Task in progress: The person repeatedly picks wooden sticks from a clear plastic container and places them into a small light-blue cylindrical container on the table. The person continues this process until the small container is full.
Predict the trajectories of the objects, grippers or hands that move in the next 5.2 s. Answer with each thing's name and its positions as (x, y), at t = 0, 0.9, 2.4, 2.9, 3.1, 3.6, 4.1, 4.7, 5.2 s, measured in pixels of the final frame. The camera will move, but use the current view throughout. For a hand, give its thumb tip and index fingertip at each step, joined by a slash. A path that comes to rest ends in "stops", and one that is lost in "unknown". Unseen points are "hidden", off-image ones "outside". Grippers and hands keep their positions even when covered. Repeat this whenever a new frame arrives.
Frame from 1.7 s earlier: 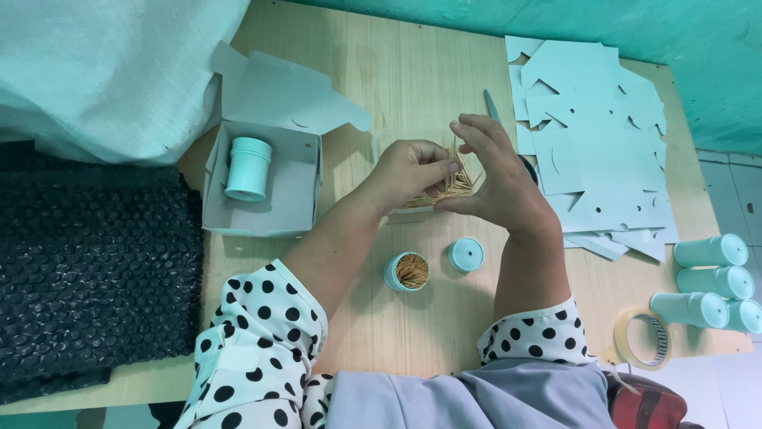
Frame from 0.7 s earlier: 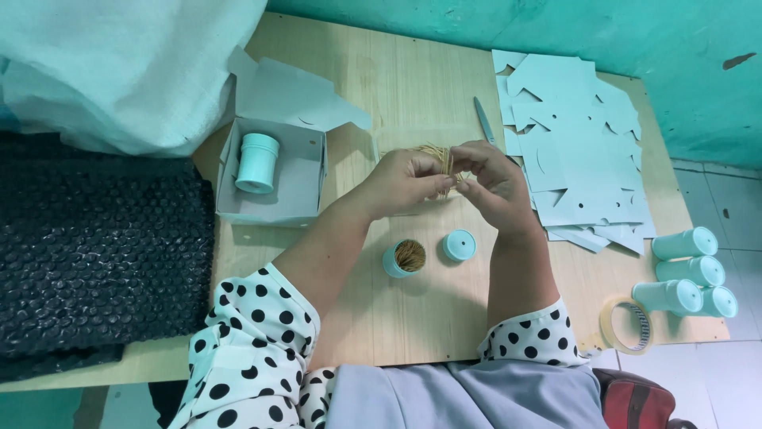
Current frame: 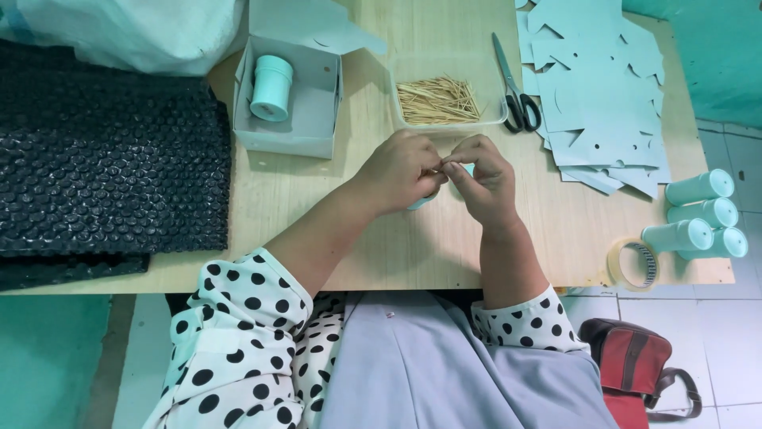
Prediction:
left hand: (445, 176)/(440, 176) (411, 166)/(417, 169) (402, 154)/(420, 162) (426, 67)/(441, 76) (423, 70)/(422, 89) (411, 91)/(409, 107) (418, 63)/(431, 63) (450, 57)/(456, 58) (448, 60)/(450, 64)
right hand: (446, 164)/(445, 161) (440, 177)/(430, 170) (425, 178)/(433, 130) (442, 102)/(442, 106) (432, 111)/(439, 113) (431, 114)/(435, 109) (437, 101)/(438, 98) (445, 68)/(445, 71) (448, 69)/(457, 62)

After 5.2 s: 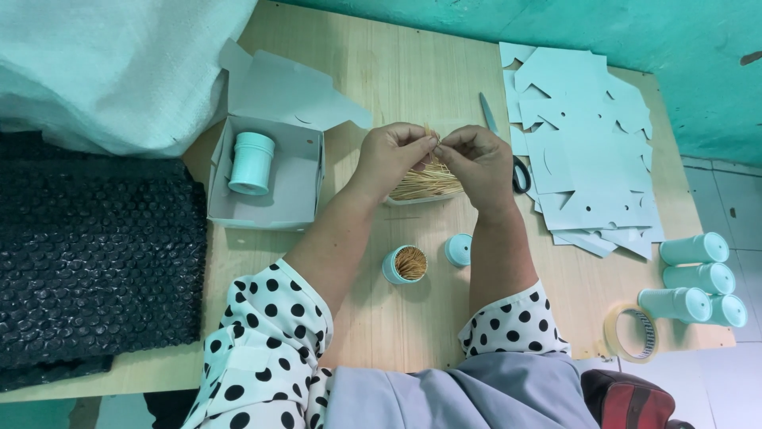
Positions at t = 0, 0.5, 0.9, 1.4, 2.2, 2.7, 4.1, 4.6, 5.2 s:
small bunch of wooden toothpicks: (433, 141) (431, 149) (439, 191) (419, 265) (412, 260) (419, 266) hidden hidden hidden
left hand: (433, 140)/(435, 143) (433, 143)/(432, 149) (450, 192)/(443, 198) (431, 270)/(428, 272) (418, 265)/(424, 263) (419, 269)/(426, 270) (395, 254)/(410, 256) (394, 261)/(408, 269) (390, 258)/(403, 268)
right hand: (433, 148)/(442, 141) (421, 190)/(443, 113) (413, 242)/(429, 158) (393, 317)/(415, 236) (393, 289)/(404, 228) (429, 263)/(419, 247) (419, 256)/(414, 256) (422, 249)/(418, 247) (420, 253)/(412, 247)

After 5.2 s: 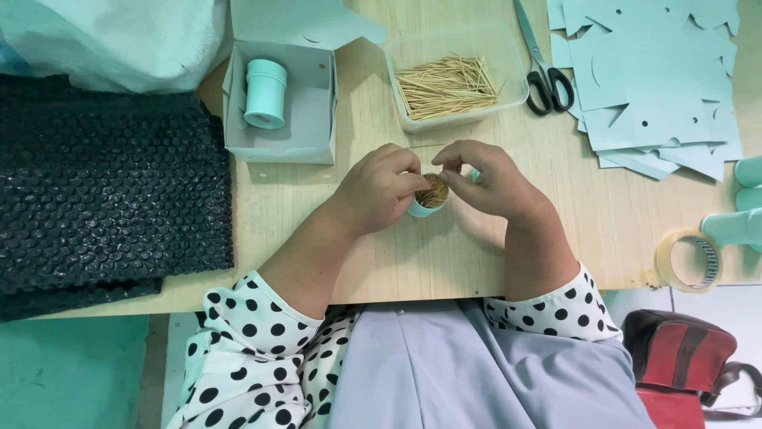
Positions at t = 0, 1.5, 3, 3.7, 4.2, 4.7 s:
small bunch of wooden toothpicks: hidden hidden (447, 27) (441, 33) (450, 42) (460, 57)
left hand: (412, 177)/(426, 187) (424, 81)/(417, 98) (447, 31)/(454, 26) (439, 27)/(445, 33) (447, 40)/(450, 53) (462, 64)/(461, 70)
right hand: (444, 171)/(434, 163) (443, 87)/(445, 82) (454, 46)/(443, 52) (460, 49)/(443, 55) (456, 91)/outside (447, 107)/outside

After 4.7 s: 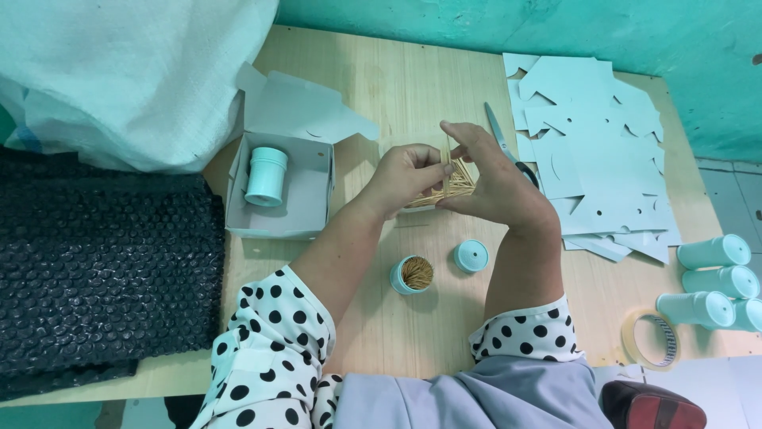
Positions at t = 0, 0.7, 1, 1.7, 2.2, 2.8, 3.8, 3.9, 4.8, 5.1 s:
small bunch of wooden toothpicks: (448, 164) (443, 160) (444, 159) (440, 256) (413, 270) hidden hidden hidden hidden hidden
left hand: (449, 171)/(448, 174) (449, 163)/(450, 165) (450, 163)/(450, 165) (437, 261)/(441, 259) (407, 274)/(407, 267) (394, 268)/(402, 267) (387, 264)/(403, 269) (384, 263)/(407, 264) (385, 266)/(405, 272) (391, 266)/(402, 274)
right hand: (437, 205)/(443, 121) (432, 193)/(438, 126) (433, 199)/(441, 126) (445, 251)/(440, 241) (416, 266)/(416, 267) (432, 256)/(422, 256) (439, 261)/(416, 268) (448, 259)/(424, 267) (441, 262)/(414, 269) (436, 263)/(415, 273)

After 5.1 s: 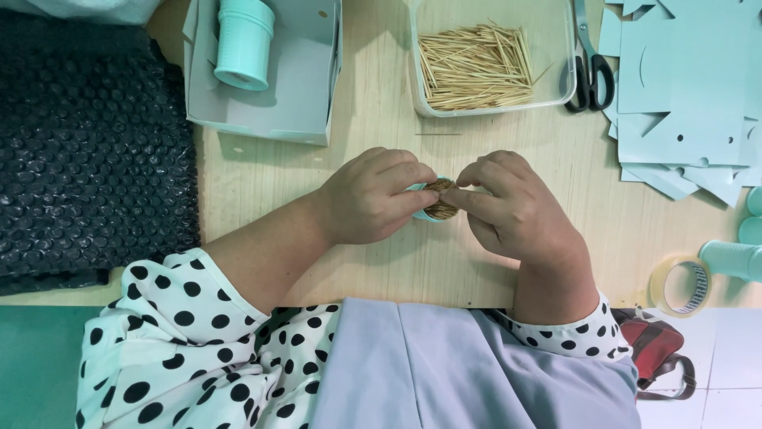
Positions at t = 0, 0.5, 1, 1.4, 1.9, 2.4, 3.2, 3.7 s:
small bunch of wooden toothpicks: hidden hidden hidden hidden hidden (504, 15) (456, 6) outside
left hand: (419, 188)/(432, 197) (418, 188)/(435, 190) (455, 133)/(464, 127) (471, 82)/(488, 27) (456, 82)/(486, 27) (465, 21)/outside (469, 12)/(475, 14) outside/(438, 8)
right hand: (476, 188)/(447, 197) (479, 177)/(453, 184) (496, 66)/(491, 56) (474, 67)/(479, 60) (488, 64)/(484, 54) (521, 36)/(516, 31) (465, 53)/(462, 40) (501, 53)/(499, 12)

